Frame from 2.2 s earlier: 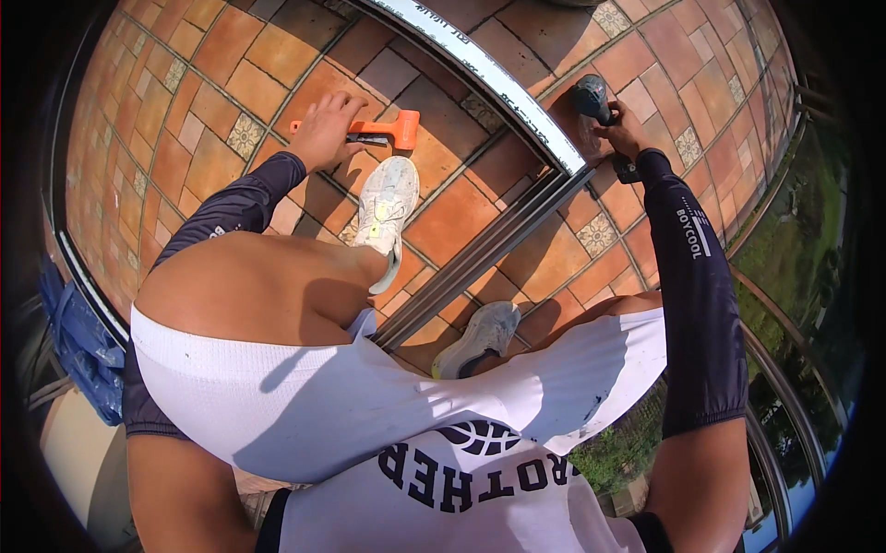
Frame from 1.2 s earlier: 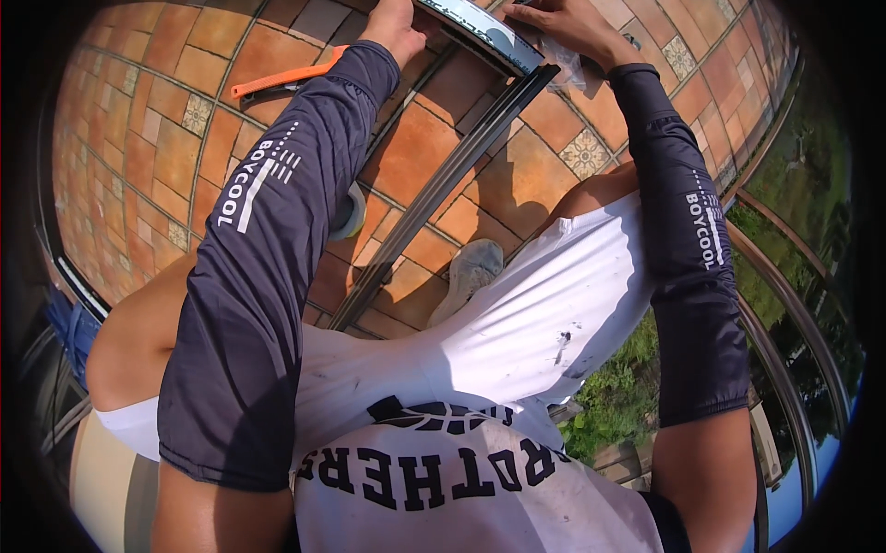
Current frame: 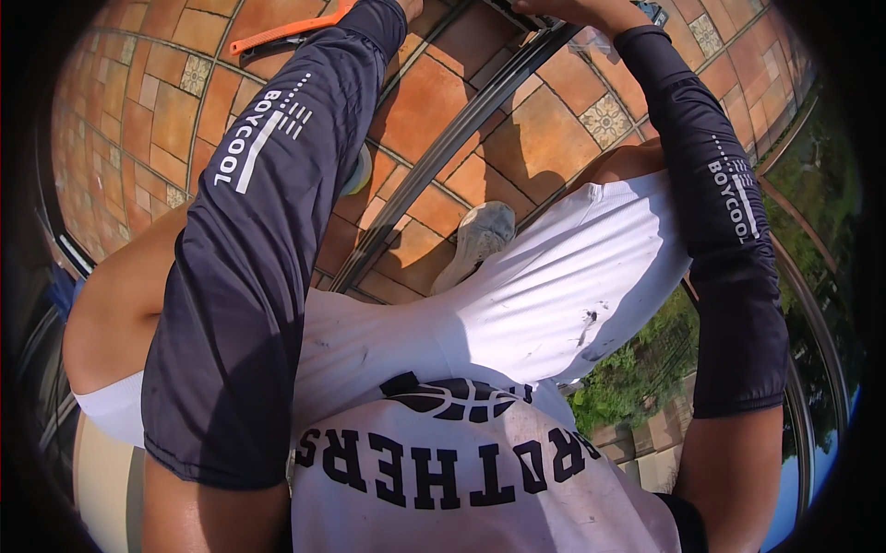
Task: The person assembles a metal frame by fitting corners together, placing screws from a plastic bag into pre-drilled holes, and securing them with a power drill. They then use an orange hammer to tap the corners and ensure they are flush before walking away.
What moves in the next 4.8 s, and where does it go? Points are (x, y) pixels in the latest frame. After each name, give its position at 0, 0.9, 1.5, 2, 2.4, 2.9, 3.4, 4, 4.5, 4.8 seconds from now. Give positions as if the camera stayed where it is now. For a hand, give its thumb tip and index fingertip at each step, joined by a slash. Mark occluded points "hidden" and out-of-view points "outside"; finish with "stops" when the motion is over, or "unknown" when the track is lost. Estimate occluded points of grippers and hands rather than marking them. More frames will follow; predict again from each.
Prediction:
dark metal frame rail: (432, 159) (475, 137) (466, 132) (462, 132) (463, 130) (462, 133) (460, 135) (459, 135) (466, 126) (480, 116)
left hand: outside (513, 19)/outside (513, 14)/outside (514, 17)/(547, 6) (509, 13)/(545, 4) (506, 11)/(563, 17) (514, 12)/(566, 20) (519, 15)/(567, 23) (552, 48)/(574, 35) (561, 55)/(567, 41)
right hand: (541, 5)/outside (509, 74)/(514, 91) (509, 69)/(507, 92) (507, 67)/(510, 91) (508, 68)/(511, 93) (508, 67)/(511, 92) (505, 69)/(510, 89) (506, 71)/(508, 91) (500, 76)/(515, 93) (590, 87)/(580, 89)

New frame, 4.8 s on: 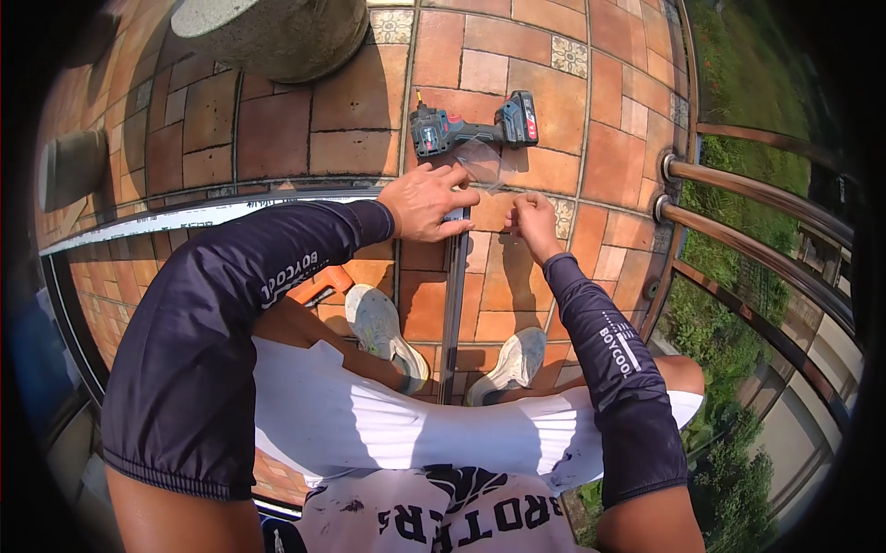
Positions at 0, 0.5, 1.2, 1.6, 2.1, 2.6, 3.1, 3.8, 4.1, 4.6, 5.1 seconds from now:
small clear plastic bag: (479, 162) (518, 174) (532, 157) (550, 159) (565, 148) (562, 124) (508, 125) (476, 69) (404, 26) (413, 26) (413, 26)
metal frame rail with white film: (221, 213) (151, 219) stops
small metal screws: hidden hidden hidden hidden hidden hidden hidden (492, 145) (501, 154) (465, 100) (486, 107)
left hand: (467, 222)/(463, 200) (468, 224)/(474, 178) (544, 190)/(541, 112) (564, 190)/(575, 118) (544, 116)/(548, 86) (525, 80)/(541, 96) (501, 95)/(501, 88) (478, 39)/(463, 40) (398, 15)/(376, 23) (471, 53)/(498, 65) (540, 94)/(540, 104)
right hand: (509, 197)/(505, 200) (528, 175)/(530, 176) (552, 139)/(562, 135) (580, 162)/(580, 157) (587, 156)/(574, 136) (587, 138)/(598, 126) (545, 121)/(519, 94) (514, 128)/(498, 121) (507, 137)/(496, 125) (487, 77)/(492, 26) (544, 108)/(564, 27)

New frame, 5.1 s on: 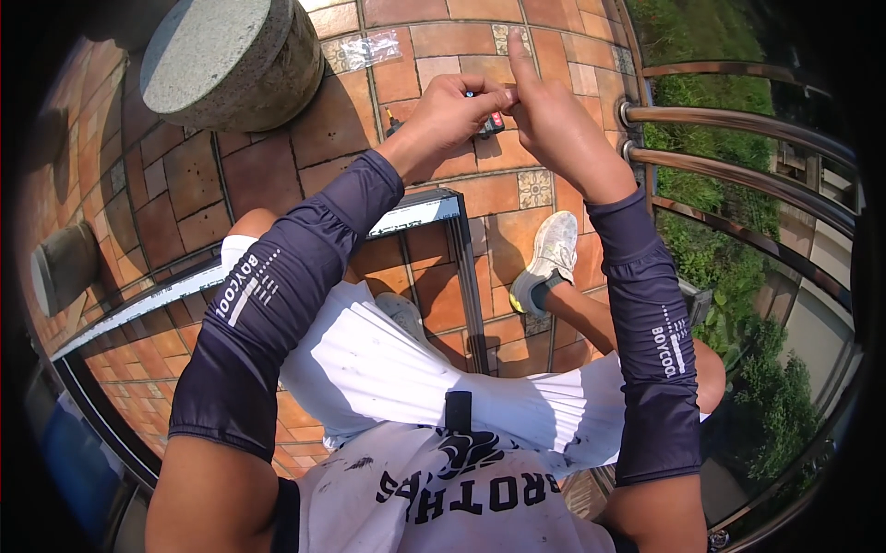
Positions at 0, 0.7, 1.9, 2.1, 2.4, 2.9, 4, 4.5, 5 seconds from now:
blue cordless drill: (487, 124) (487, 124) (487, 124) (487, 124) (487, 124) (487, 124) (445, 132) (557, 171) (536, 196)
small metal screws: (466, 115) (498, 120) (450, 193) (449, 192) (449, 195) hidden hidden hidden hidden
left hand: (509, 96)/(510, 103) (495, 110)/(507, 113) (438, 230)/(450, 200) (438, 229)/(450, 197) (440, 231)/(452, 200) (450, 240)/(452, 199) (461, 238)/(448, 196) (466, 231)/(440, 194) (458, 254)/(433, 259)
right hand: (515, 107)/(518, 34) (505, 124)/(499, 124) (446, 199)/(451, 212) (447, 197)/(449, 210) (447, 200)/(448, 211) (448, 196)/(449, 206) (436, 140)/(416, 115) (522, 188)/(514, 184) (503, 219)/(491, 225)

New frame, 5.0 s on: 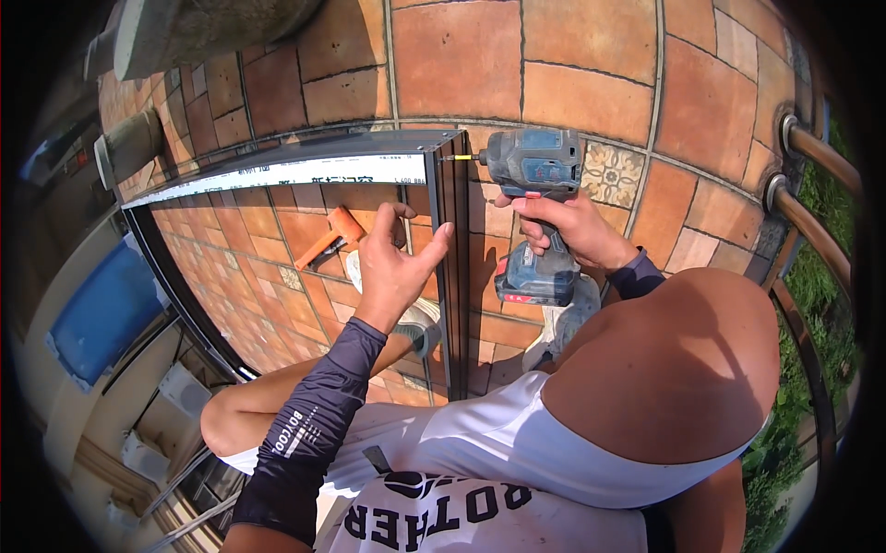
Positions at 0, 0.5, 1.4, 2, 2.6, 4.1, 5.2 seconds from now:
blue cordless drill: (537, 194) (536, 195) (531, 202) (527, 204) (526, 201) (519, 192) (570, 227)
metal frame rail with white film: (270, 171) (270, 171) (270, 171) (270, 171) (252, 174) (245, 174) (260, 181)
left hand: (443, 227)/(407, 223) (458, 218)/(428, 219) (463, 212)/(444, 221) (462, 214)/(442, 223) (378, 181)/(371, 140) (382, 179)/(375, 139) (468, 202)/(451, 186)
right hand: (521, 202)/(505, 204) (515, 201)/(503, 208) (505, 212)/(514, 220) (501, 207)/(503, 220) (501, 205)/(507, 218) (494, 202)/(492, 205) (545, 250)/(533, 236)

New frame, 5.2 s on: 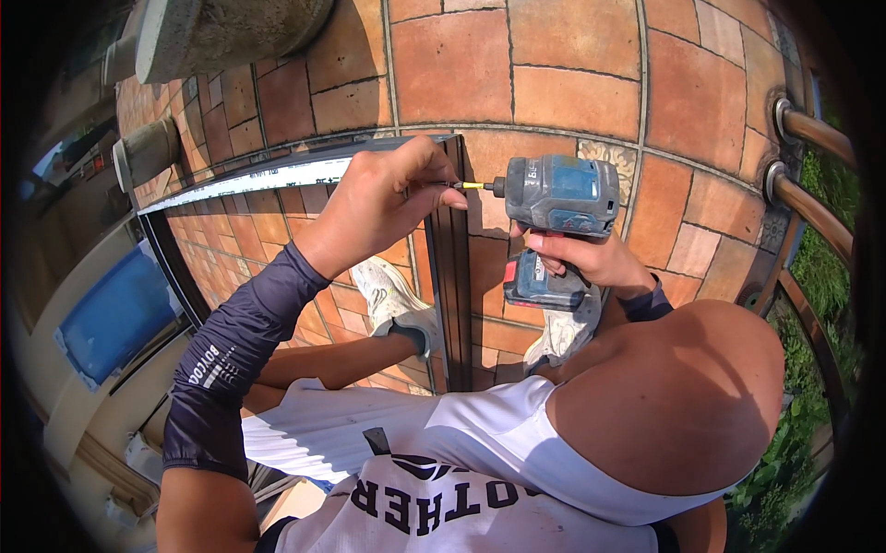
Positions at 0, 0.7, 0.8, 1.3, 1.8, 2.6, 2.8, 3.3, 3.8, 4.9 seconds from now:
blue cordless drill: (556, 218) (555, 219) (557, 209) (534, 194) (531, 194) (527, 193) (525, 192) (528, 185) (521, 189) (517, 192)
small metal screws: (451, 184) (460, 183) (471, 157) (470, 147) (466, 145) hidden hidden hidden hidden hidden
left hand: (453, 195)/(435, 180) (472, 216)/(476, 134) (431, 202)/(415, 100) (372, 177)/(383, 148) (366, 179)/(385, 149) stops
right hand: (532, 242)/(520, 229) (535, 234)/(519, 233) (540, 209)/(524, 216) (521, 185)/(510, 195) (516, 182)/(505, 192) (506, 183)/(509, 194) (506, 180)/(507, 192) (506, 175)/(513, 188) (500, 180)/(508, 189) (493, 183)/(500, 194)

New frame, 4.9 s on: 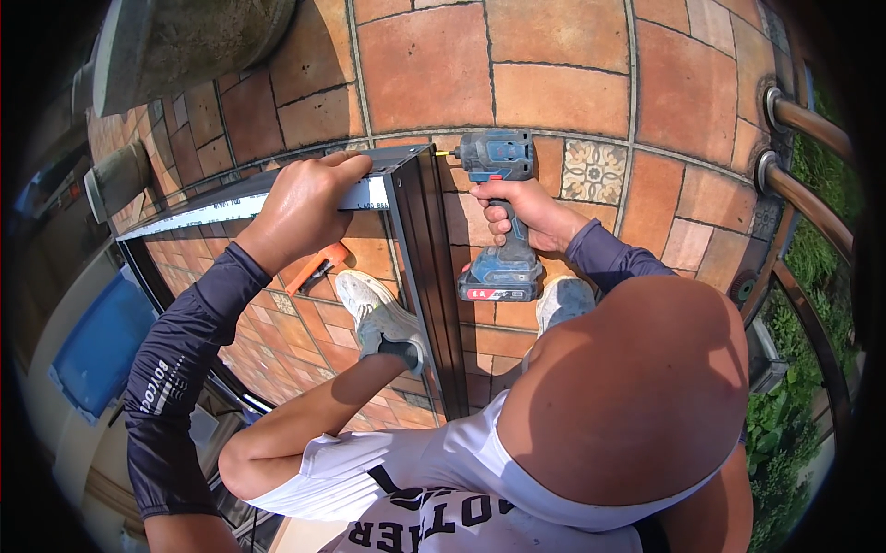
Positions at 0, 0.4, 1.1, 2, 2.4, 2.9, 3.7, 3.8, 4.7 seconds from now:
blue cordless drill: (501, 198) (502, 195) (603, 138) (242, 217) (145, 532) hidden (86, 453) (81, 442) (70, 368)
orange hammer: (321, 260) (321, 260) (321, 260) (231, 298) (119, 440) (131, 525) (111, 453) (108, 446) (90, 379)
black utility knife: (317, 276) (317, 276) (317, 276) (237, 342) (158, 513) outside (108, 467) (102, 459) (82, 384)
metal frame rail with white film: (233, 207) (231, 206) (339, 68) stops
left hand: (338, 202)/(359, 172) (337, 205)/(358, 173) (288, 252)/(267, 231) (239, 323)/(249, 326) (147, 502)/(143, 478) outside (106, 470)/(113, 464) (100, 462)/(106, 454) (85, 388)/(89, 385)
right hand: (476, 190)/(484, 201) (477, 187)/(472, 200) (584, 127)/(570, 125) (223, 239)/(263, 201) (137, 518)/(145, 505) outside/(133, 547) (105, 473)/(96, 453) (99, 462)/(92, 442) (79, 381)/(77, 367)

